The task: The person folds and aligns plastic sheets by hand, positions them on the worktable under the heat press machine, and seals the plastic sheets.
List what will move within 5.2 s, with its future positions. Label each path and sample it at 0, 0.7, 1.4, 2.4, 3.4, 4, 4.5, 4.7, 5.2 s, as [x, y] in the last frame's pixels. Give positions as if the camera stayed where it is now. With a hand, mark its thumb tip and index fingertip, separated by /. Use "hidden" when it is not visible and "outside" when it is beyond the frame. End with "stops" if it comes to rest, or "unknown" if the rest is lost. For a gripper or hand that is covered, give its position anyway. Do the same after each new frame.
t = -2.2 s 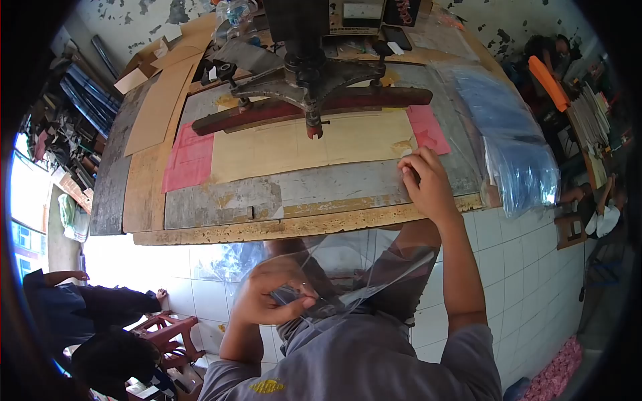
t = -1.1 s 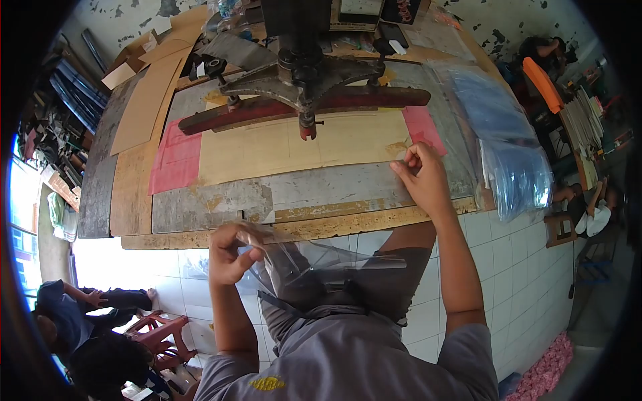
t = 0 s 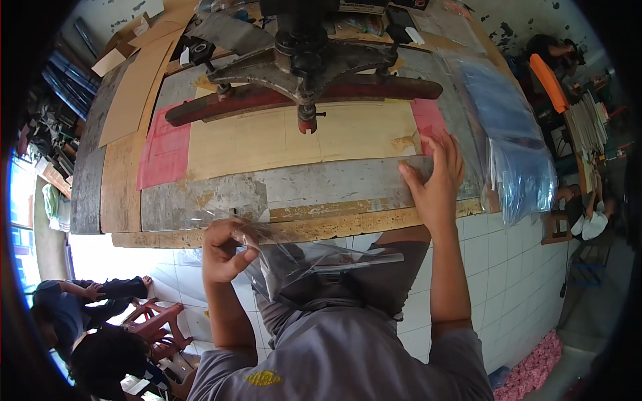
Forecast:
clear plastic sheet: [301, 259] [299, 260] [302, 261] [304, 259] [307, 264] [330, 283] [346, 294] [352, 300] [354, 293]
left hand: [255, 255]/[249, 248] [259, 251]/[253, 249] [262, 251]/[256, 247] [263, 250]/[257, 246] [262, 248]/[256, 246] [295, 272]/[302, 275] [309, 296]/[314, 297] [326, 296]/[330, 296] [324, 284]/[330, 290]
right hand: [404, 170]/[426, 140] [404, 168]/[421, 150] [400, 168]/[410, 136] [380, 229]/[408, 179] [408, 197]/[425, 161] [388, 207]/[408, 164] [401, 269]/[405, 240] [385, 206]/[405, 166] [381, 300]/[391, 252]

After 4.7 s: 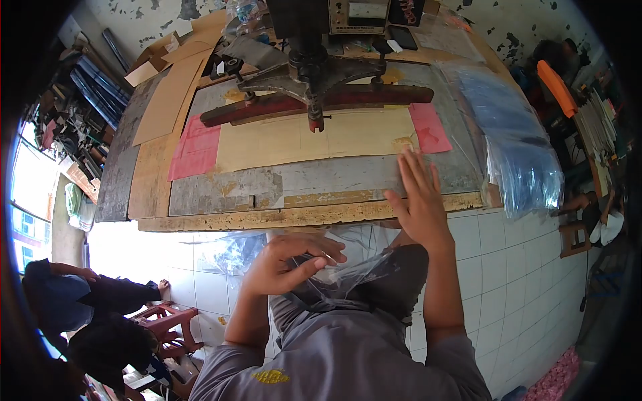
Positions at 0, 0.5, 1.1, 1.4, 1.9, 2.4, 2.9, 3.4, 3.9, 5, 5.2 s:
clear plastic sheet: [349, 269] [352, 262] [346, 261] [341, 265] [340, 271] [327, 262] [340, 275] [342, 270] [345, 255] [391, 261] [400, 261]
left hand: [325, 262]/[329, 265] [324, 251]/[330, 259] [314, 260]/[321, 258] [310, 268]/[314, 270] [320, 262]/[330, 256] [340, 257]/[347, 244] [344, 258]/[343, 246] [349, 260]/[345, 243] [286, 264]/[284, 256] [316, 216]/[308, 212] [325, 221]/[316, 207]
right hand: [384, 193]/[401, 158] [382, 282]/[390, 234] [407, 164]/[405, 153] [406, 147]/[404, 138] [345, 304]/[340, 243] [350, 278]/[357, 228] [356, 255]/[352, 235] [358, 246]/[357, 233] [421, 232]/[424, 221] [478, 263]/[491, 243] [498, 249]/[505, 238]

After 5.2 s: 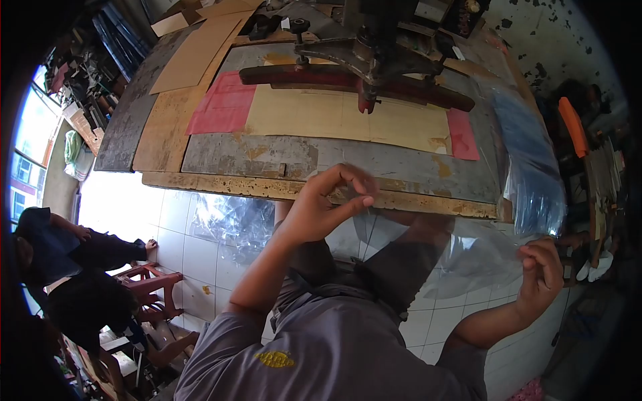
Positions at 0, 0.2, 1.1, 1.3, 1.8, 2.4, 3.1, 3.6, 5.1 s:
clear plastic sheet: [437, 253] [437, 248] [416, 247] [398, 244] [378, 242] [372, 245] [373, 246] [374, 245] [377, 236]
left hand: [367, 202]/[362, 186] [372, 211]/[372, 178] [355, 210]/[362, 185] [333, 198]/[337, 176] [310, 193]/[315, 173] [300, 193]/[304, 172] [303, 193]/[305, 172] [300, 193]/[301, 172] [296, 190]/[296, 170]
right hand: [522, 255]/[525, 248] [520, 239]/[518, 239] [495, 236]/[495, 223] [483, 237]/[481, 218] [470, 231]/[468, 223] [461, 226]/[455, 220] [452, 220]/[458, 222] [457, 217]/[462, 213] [467, 212]/[467, 204]

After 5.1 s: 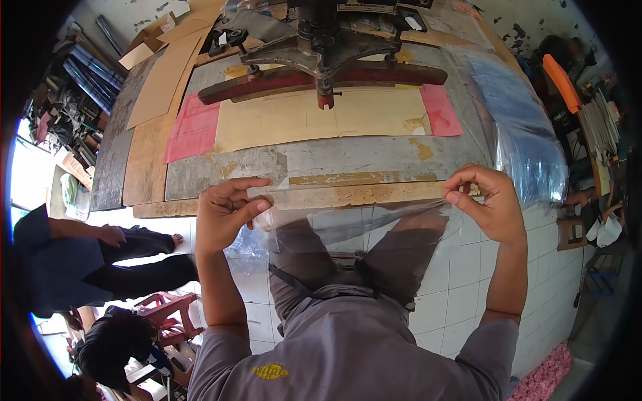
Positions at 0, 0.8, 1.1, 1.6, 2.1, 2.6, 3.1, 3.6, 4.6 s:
clear plastic sheet: [353, 239] [368, 218] [373, 215] [371, 216] [343, 187] [337, 170] [341, 175] [341, 172] [341, 167]
left hand: [265, 203]/[263, 182] [288, 176]/[293, 158] [291, 175]/[296, 160] [284, 172]/[294, 165] [259, 127]/[259, 118] [261, 118]/[268, 106] [264, 121]/[267, 110] [264, 124]/[270, 107] [266, 114]/[267, 106]
right hand: [452, 197]/[450, 188] [449, 158]/[451, 150] [455, 161]/[457, 150] [452, 163]/[457, 153] [417, 108]/[421, 100] [395, 97]/[395, 95] [399, 104]/[395, 99] [406, 105]/[392, 95] [409, 108]/[394, 94]

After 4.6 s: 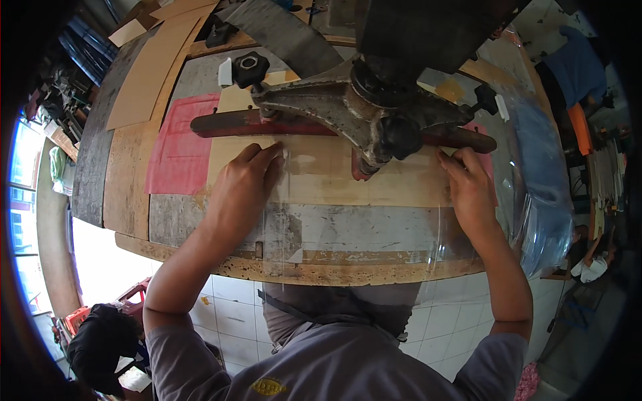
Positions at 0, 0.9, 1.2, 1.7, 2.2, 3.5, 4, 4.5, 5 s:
left hand: [278, 161]/[279, 146] [276, 162]/[275, 147] [276, 162]/[275, 147] [274, 178]/[272, 155] [223, 278]/[196, 254] [227, 269]/[196, 258] stops
right hand: [452, 173]/[440, 152] [449, 171]/[445, 162] [451, 170]/[441, 153] [456, 207]/[450, 183] [511, 280]/[517, 258] [486, 263]/[496, 245] stops

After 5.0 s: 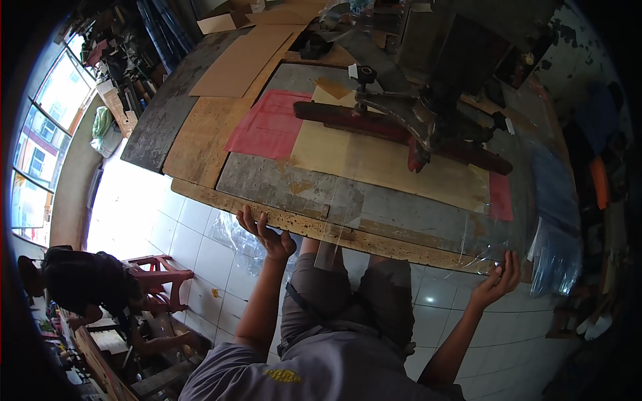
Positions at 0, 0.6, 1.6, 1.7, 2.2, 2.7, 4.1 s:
right hand: [501, 267]/[509, 252] [501, 266]/[510, 252] [502, 267]/[510, 252] [501, 267]/[510, 252] [502, 267]/[510, 252] [502, 267]/[510, 252] [490, 219]/[500, 201]

